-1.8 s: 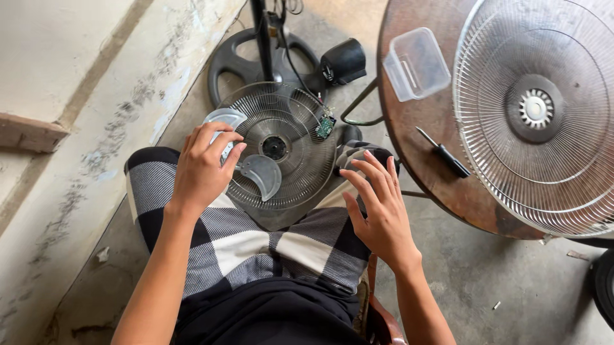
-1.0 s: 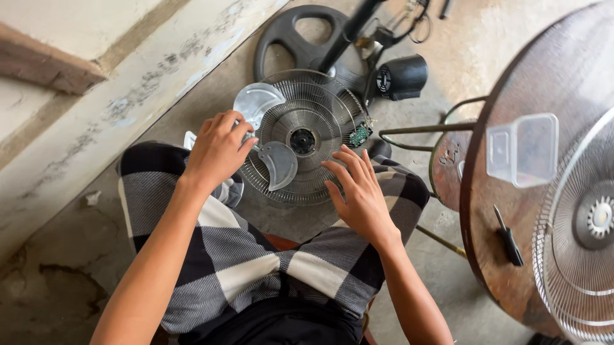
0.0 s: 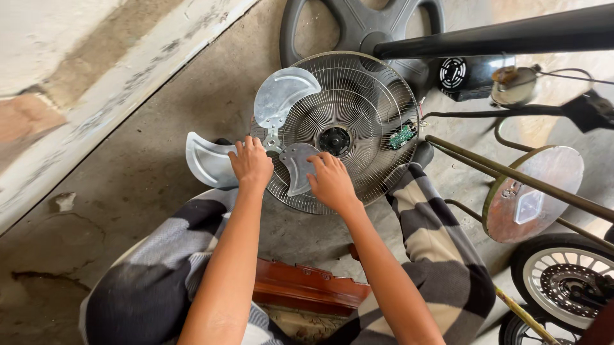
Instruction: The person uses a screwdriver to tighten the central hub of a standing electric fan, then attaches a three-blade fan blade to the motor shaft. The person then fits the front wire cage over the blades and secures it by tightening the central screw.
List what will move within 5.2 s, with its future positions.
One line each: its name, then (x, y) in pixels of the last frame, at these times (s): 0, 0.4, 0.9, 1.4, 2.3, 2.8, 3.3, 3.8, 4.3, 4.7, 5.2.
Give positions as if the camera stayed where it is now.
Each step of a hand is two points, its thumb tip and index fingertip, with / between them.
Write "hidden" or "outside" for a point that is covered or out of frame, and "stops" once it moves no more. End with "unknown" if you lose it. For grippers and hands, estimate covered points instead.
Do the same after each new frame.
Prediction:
three-blade metal fan blade: (272, 144) (275, 145) (278, 152) (278, 158) (353, 215) (490, 298) (609, 334) outside outside outside outside
left hand: (266, 159)/(256, 146) (272, 157)/(262, 142) (270, 145)/(266, 147) (268, 158)/(262, 155) (355, 255)/(346, 232) outside outside outside outside outside outside
right hand: (309, 175)/(309, 158) (299, 170)/(301, 147) (304, 162)/(300, 145) (308, 175)/(306, 161) (405, 324)/(407, 296) outside outside outside outside outside outside

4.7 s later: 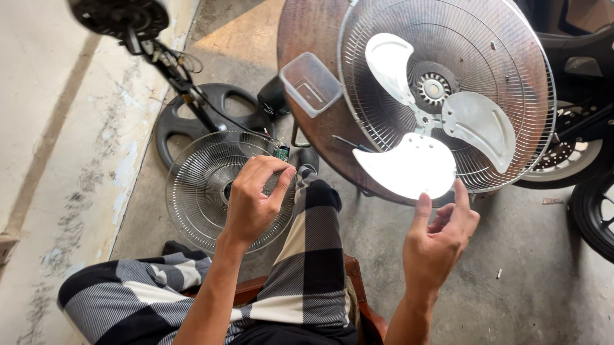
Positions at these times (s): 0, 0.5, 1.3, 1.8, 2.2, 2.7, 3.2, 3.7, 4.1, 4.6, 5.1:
wire fan cage with black hub plate: (232, 193) (232, 193) (232, 193) (225, 206) (234, 213) (219, 210) (190, 206) (174, 178) (143, 149) (145, 135) (151, 102)
left hand: (292, 171)/(289, 168) (161, 216)/(159, 215) (154, 206)/(146, 201) (171, 201)/(156, 192) (169, 201)/(168, 202) (164, 198)/(168, 205) (125, 190)/(127, 192) outside/(25, 186) outside outside outside
right hand: (422, 197)/(457, 184) (226, 231)/(231, 197) (178, 195)/(170, 181) (191, 184)/(182, 171) (192, 183)/(185, 171) (188, 171)/(179, 160) (182, 154)/(189, 146) (234, 120)/(242, 107) (261, 117)/(261, 111) (273, 92)/(268, 90) (285, 66)/(279, 62)

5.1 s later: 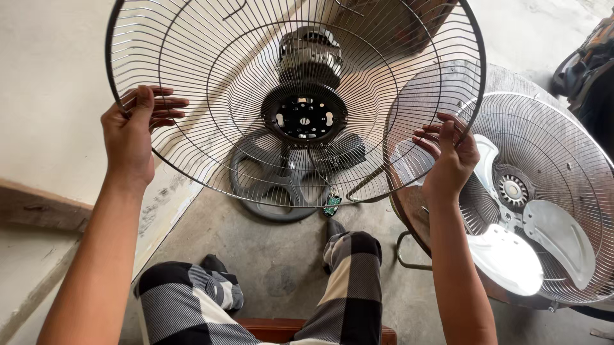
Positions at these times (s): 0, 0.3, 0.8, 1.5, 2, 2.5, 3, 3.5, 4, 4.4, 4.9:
wire fan cage with black hub plate: (304, 117) (300, 127) (285, 209) (270, 311) (281, 306) (313, 305) (305, 304) (272, 317) (266, 308) (270, 303) (265, 306)
black-handled screwdriver: (449, 218) (449, 218) (449, 218) (449, 218) (449, 218) (449, 218) (447, 255) (330, 316) (311, 313) (314, 314) (313, 319)
left hand: (146, 85)/(169, 95) (147, 102)/(170, 112) (138, 189)/(148, 191) (146, 220)/(120, 204) (277, 191)/(255, 160) (300, 199)/(271, 156) (299, 207)/(276, 167) (276, 241)/(249, 194) (291, 292)/(289, 239) (278, 298)/(289, 237) (290, 299)/(287, 234)
right hand: (450, 122)/(439, 117) (445, 128)/(435, 123) (414, 183)/(403, 181) (391, 229)/(383, 229) (413, 237)/(397, 234) (439, 236)/(449, 219) (441, 266)/(446, 255) (335, 322)/(337, 302) (323, 320)/(324, 301) (323, 321)/(327, 305) (318, 321)/(326, 307)

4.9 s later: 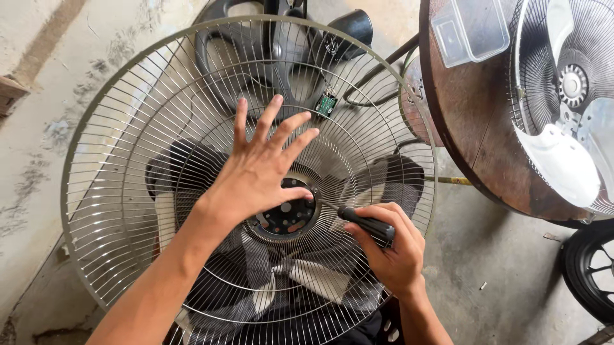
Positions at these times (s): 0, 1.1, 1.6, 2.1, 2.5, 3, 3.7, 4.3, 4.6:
black-handled screwdriver: (357, 219) (360, 204) (359, 207) (352, 206) (345, 207) (340, 205) (341, 201) (323, 196) (318, 198)
left hand: (310, 202)/(312, 127) (312, 197)/(315, 126) (312, 193)/(315, 126) (312, 193)/(314, 126) (313, 193)/(314, 127) (309, 204)/(315, 126) (321, 194)/(323, 182) (308, 204)/(326, 171) (304, 209)/(322, 156)
right hand: (349, 224)/(363, 210) (355, 216)/(367, 199) (354, 219)/(366, 203) (346, 216)/(359, 200) (337, 216)/(352, 200) (336, 222)/(343, 201) (338, 213)/(345, 190) (349, 186)/(341, 215) (348, 190)/(354, 223)

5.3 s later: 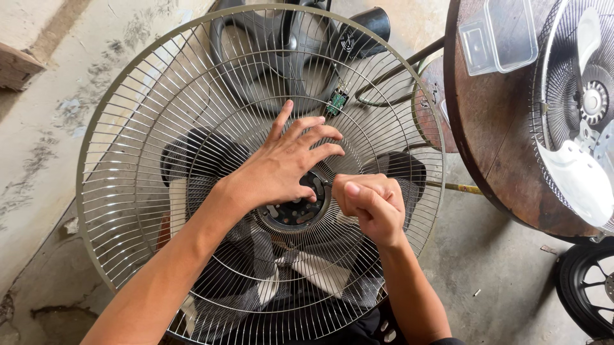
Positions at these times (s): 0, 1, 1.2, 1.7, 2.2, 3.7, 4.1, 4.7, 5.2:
wire fan cage with black hub plate: (292, 198) (295, 197) (299, 196) (302, 194) (304, 193) (299, 191) stops
black-handled screwdriver: (334, 186) (342, 187) (363, 191) (363, 190) (361, 187) (357, 194) (356, 192) (360, 194) (360, 189)
left hand: (312, 205)/(342, 149) (315, 204)/(344, 149) (318, 200)/(343, 151) (321, 140)/(339, 139) (329, 150)/(340, 142) (317, 184)/(334, 164) (326, 177)/(334, 180) (325, 175)/(336, 167) (321, 180)/(336, 166)
right hand: (355, 185)/(364, 213) (373, 177)/(370, 213) (378, 171)/(359, 188) (390, 161)/(365, 195) (371, 161)/(355, 192) (356, 208)/(377, 190) (358, 211)/(375, 194) (374, 208)/(370, 196) (377, 206)/(372, 187)

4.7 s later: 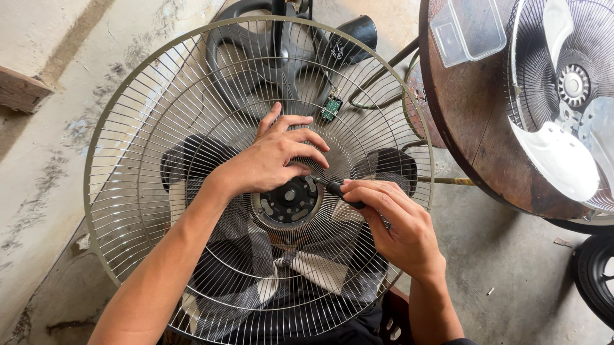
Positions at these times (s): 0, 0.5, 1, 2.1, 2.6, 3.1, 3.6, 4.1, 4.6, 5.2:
black-handled screwdriver: (342, 193) (342, 188) (345, 188) (336, 187) (338, 187) (348, 185) (342, 186) (337, 190) (336, 184) (338, 181)
left hand: (313, 178)/(323, 170) (309, 183)/(324, 169) (304, 195)/(322, 166) (308, 187)/(321, 167) (309, 178)/(321, 167) (311, 180)/(321, 166) (310, 181)/(320, 167) (306, 186)/(321, 165) (299, 190)/(322, 164) (297, 185)/(321, 155)
right hand: (356, 205)/(350, 193) (361, 203)/(352, 185) (344, 198)/(359, 179) (362, 204)/(345, 185) (374, 217)/(347, 194) (347, 191)/(362, 180) (345, 199)/(348, 181) (347, 210)/(332, 189) (356, 200)/(342, 179) (346, 191)/(350, 174)

